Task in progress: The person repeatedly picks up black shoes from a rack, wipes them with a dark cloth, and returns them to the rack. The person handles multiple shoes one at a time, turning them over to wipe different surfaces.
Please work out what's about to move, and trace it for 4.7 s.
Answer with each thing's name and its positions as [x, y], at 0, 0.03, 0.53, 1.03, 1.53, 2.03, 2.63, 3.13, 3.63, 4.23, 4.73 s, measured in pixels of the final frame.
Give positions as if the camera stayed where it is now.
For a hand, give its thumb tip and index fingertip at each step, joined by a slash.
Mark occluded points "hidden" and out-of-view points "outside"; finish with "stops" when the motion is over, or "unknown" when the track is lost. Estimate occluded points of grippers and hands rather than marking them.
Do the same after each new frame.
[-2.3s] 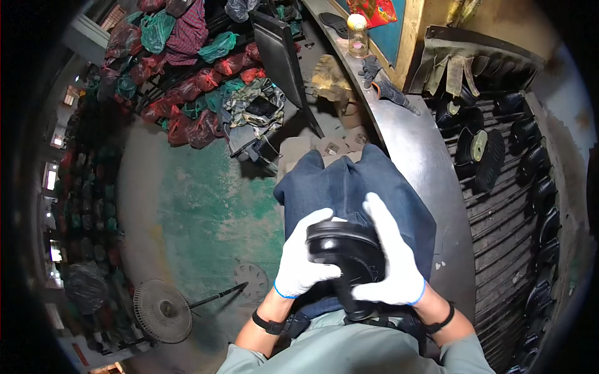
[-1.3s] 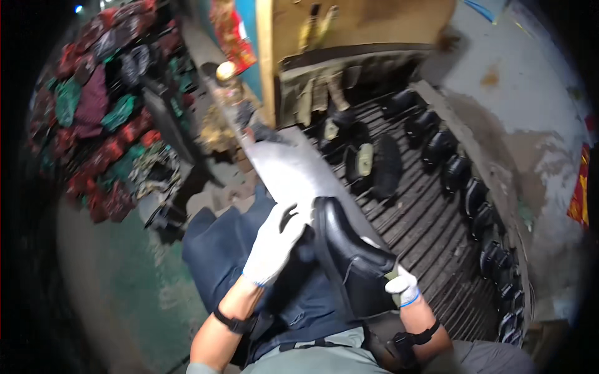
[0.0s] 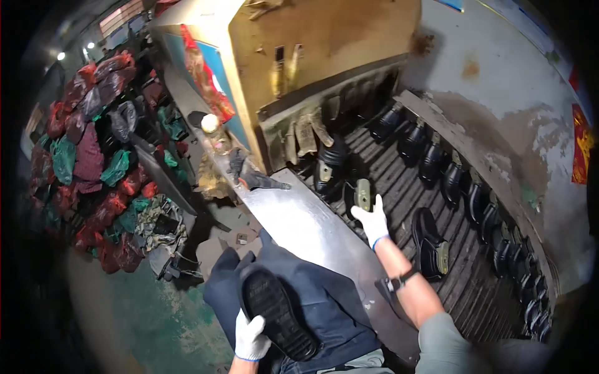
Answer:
black leather shoe on a last: [358, 196] [362, 195] [363, 242] [264, 314] [235, 329] [227, 326] [263, 329] [249, 315] [239, 296] [229, 298] [277, 319]
black rubber sole: [278, 313] [278, 318] [278, 318] [250, 296] [243, 299] [235, 294] [286, 306] [303, 329] [291, 326] [275, 319] [264, 314]
left hand: [267, 315]/[267, 289] [266, 319]/[261, 291] [239, 298]/[251, 273] [201, 297]/[226, 264] [197, 314]/[228, 266] [198, 327]/[217, 266] [313, 358]/[321, 342] [304, 362]/[302, 354] [260, 332]/[238, 313] [263, 322]/[237, 311] [306, 364]/[288, 340]
right hand: [355, 216]/[376, 200] [358, 209]/[376, 194] [394, 250]/[359, 236] [307, 355]/[307, 293] [297, 362]/[294, 306] [287, 353]/[281, 301] [251, 292]/[244, 287] [300, 354]/[270, 347] [278, 330]/[270, 309] [269, 318]/[259, 293] [310, 306]/[291, 310]

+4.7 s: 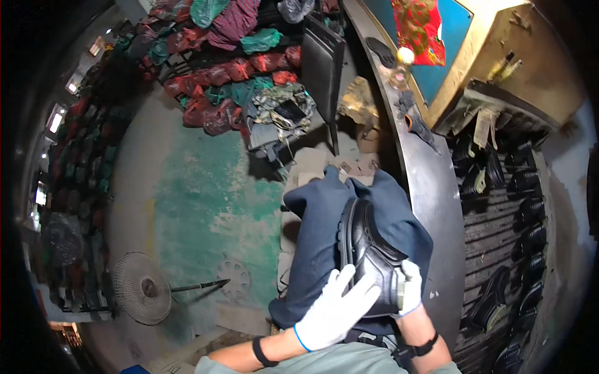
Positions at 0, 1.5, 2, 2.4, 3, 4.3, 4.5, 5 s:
black leather shoe on a last: [376, 257] [357, 273] [392, 279] [486, 264] [488, 276] stops
black rubber sole: [346, 245] [335, 241] [366, 271] [470, 261] [481, 253] hidden hidden hidden
black leather shoe on a last: [475, 181] [475, 181] [475, 181] [475, 181] [475, 181] [485, 192] [478, 205] [460, 229]
black rubber sole: [495, 168] [495, 168] [495, 168] [495, 168] [486, 197] [384, 258] [379, 260] [388, 258]
left hand: [357, 316]/[371, 284] [357, 260]/[351, 216] [380, 211]/[387, 212] [410, 229]/[415, 226] [404, 237]/[409, 223] [367, 229]/[371, 198] [371, 239]/[373, 204] [378, 214]/[390, 205]
right hand: [403, 264]/[377, 258] [355, 315]/[368, 237] [407, 310]/[393, 260] [488, 280]/[495, 259] [459, 229]/[467, 217] [470, 204]/[488, 201] [476, 208]/[481, 202] [463, 263]/[452, 231]

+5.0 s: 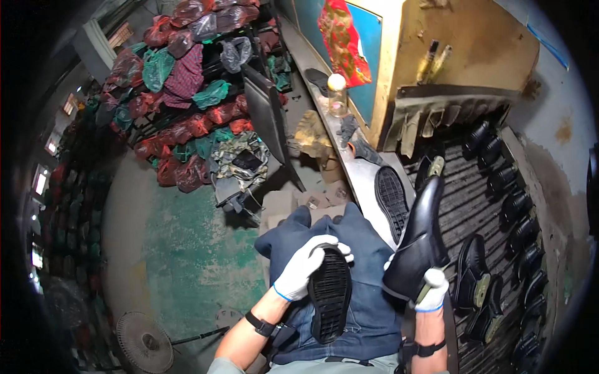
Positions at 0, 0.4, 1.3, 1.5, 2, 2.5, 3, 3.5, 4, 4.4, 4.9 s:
black leather shoe on a last: [418, 243] [351, 274] [323, 279] [317, 279] [319, 282] [323, 290] [315, 274] [313, 253] [312, 257] [313, 282] [351, 289]
black rubber sole: [329, 292] [302, 255] [294, 248] [286, 249] [313, 278] [338, 337] [316, 304] [311, 261] [309, 276] [296, 321] [324, 288]
left hand: [321, 252]/[337, 239] [283, 220]/[321, 208] [278, 247]/[331, 218] [260, 249]/[325, 221] [338, 348]/[350, 335] [345, 344]/[362, 329] [326, 327]/[325, 309] [320, 289]/[302, 267] [324, 293]/[309, 272] [340, 324]/[291, 279] [293, 273]/[294, 249]
right hand: [430, 274]/[415, 245] [347, 333]/[381, 269] [330, 334]/[357, 280] [326, 328]/[349, 279] [345, 280]/[342, 231] [354, 359]/[340, 333] [345, 334]/[331, 314] [335, 291]/[340, 268] [327, 294]/[338, 262] [360, 310]/[351, 283] [377, 297]/[351, 282]

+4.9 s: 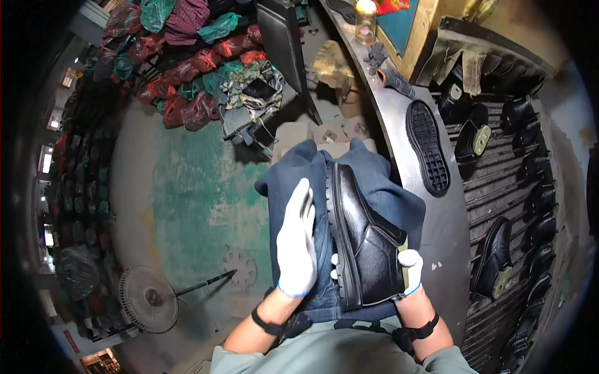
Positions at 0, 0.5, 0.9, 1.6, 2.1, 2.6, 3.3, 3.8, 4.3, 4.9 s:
black leather shoe on a last: [371, 241] [349, 229] [309, 265] [321, 242] [332, 224] [331, 227] [329, 237] [333, 236] [332, 250] [368, 266]
black rubber sole: [341, 238] [317, 213] [300, 222] [311, 196] [357, 224] [361, 225] [358, 229] [358, 211] [321, 195] [339, 264]
left hand: [304, 218]/[307, 188] [322, 216]/[318, 190] [295, 246]/[285, 210] [317, 226]/[313, 188] [345, 239]/[325, 169] [349, 242]/[334, 175] [348, 229]/[330, 179] [346, 217]/[329, 182] [348, 217]/[320, 207] [351, 194]/[359, 195]
right hand: [399, 254]/[370, 232] [360, 295]/[378, 225] [329, 260]/[334, 204] [331, 201]/[329, 181] [346, 194]/[343, 169] [351, 181]/[340, 168] [365, 191]/[349, 185] [361, 222]/[370, 192] [342, 311]/[362, 219] [379, 287]/[374, 235]

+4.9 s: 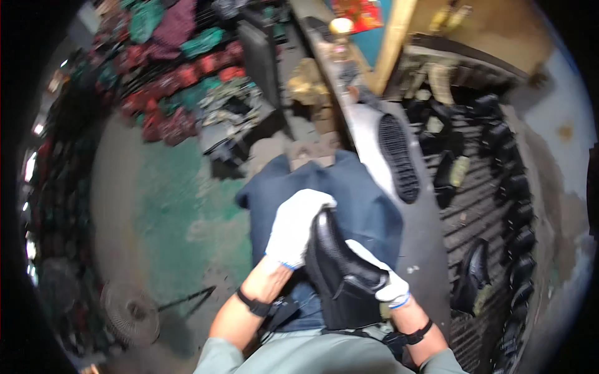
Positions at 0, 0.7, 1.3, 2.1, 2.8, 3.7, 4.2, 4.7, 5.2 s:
black leather shoe on a last: [343, 271] [470, 237] [470, 242] [470, 249] stops
black rubber sole: [315, 273] [460, 236] hidden hidden hidden hidden hidden hidden hidden
black leather shoe on a last: [452, 173] [452, 173] [462, 178] [389, 218] [323, 240] [320, 219] [315, 255] [294, 235] [288, 191]
black rubber sole: [399, 158] [399, 154] [327, 245] [317, 227] [299, 206] [311, 174] [328, 240] [326, 273] [316, 246]
left hand: [322, 206]/[330, 207] [419, 205]/[418, 201] [335, 247]/[333, 219] [314, 199]/[334, 164] [281, 198]/[325, 157] [318, 245]/[333, 148] [331, 304]/[351, 293] [332, 309]/[337, 302] [313, 262]/[298, 233]
right hand: [356, 292]/[348, 244] [478, 245]/[485, 229] [462, 194]/[461, 185] [387, 279]/[405, 215] [339, 303]/[363, 234] [327, 276]/[347, 208] [336, 205]/[321, 200] [339, 301]/[319, 278] [328, 270]/[332, 237]

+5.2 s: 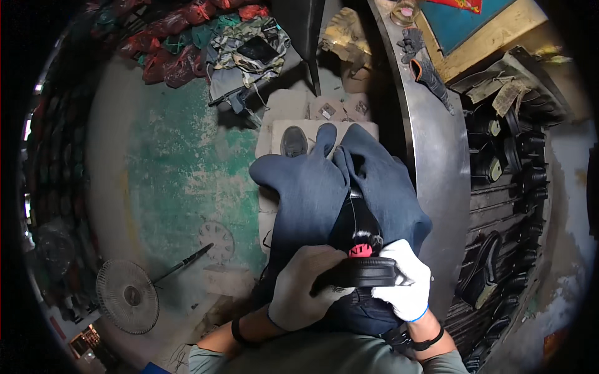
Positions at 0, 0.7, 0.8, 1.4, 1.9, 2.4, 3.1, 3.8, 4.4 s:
black leather shoe on a last: [358, 229] [368, 237] [367, 270] [374, 264] [369, 245] [371, 290] [351, 279] [334, 280] [414, 278]
black rubber sole: [360, 274] [358, 280] [351, 326] [342, 258] [329, 237] [333, 294] [328, 234] [358, 254] [387, 268]
left hand: [351, 287]/[343, 256] [373, 306]/[339, 267] [380, 347]/[337, 287] [346, 333]/[352, 292] [327, 252]/[350, 239] [368, 267]/[368, 186] [347, 265]/[326, 210] [320, 234]/[344, 227] [383, 255]/[386, 231]
right hand: [365, 296]/[375, 257] [365, 294]/[392, 266] [369, 316]/[387, 299] [403, 280]/[373, 252] [356, 330]/[409, 246] [385, 341]/[387, 255] [341, 325]/[380, 273] [356, 243]/[365, 211] [423, 320]/[438, 259]

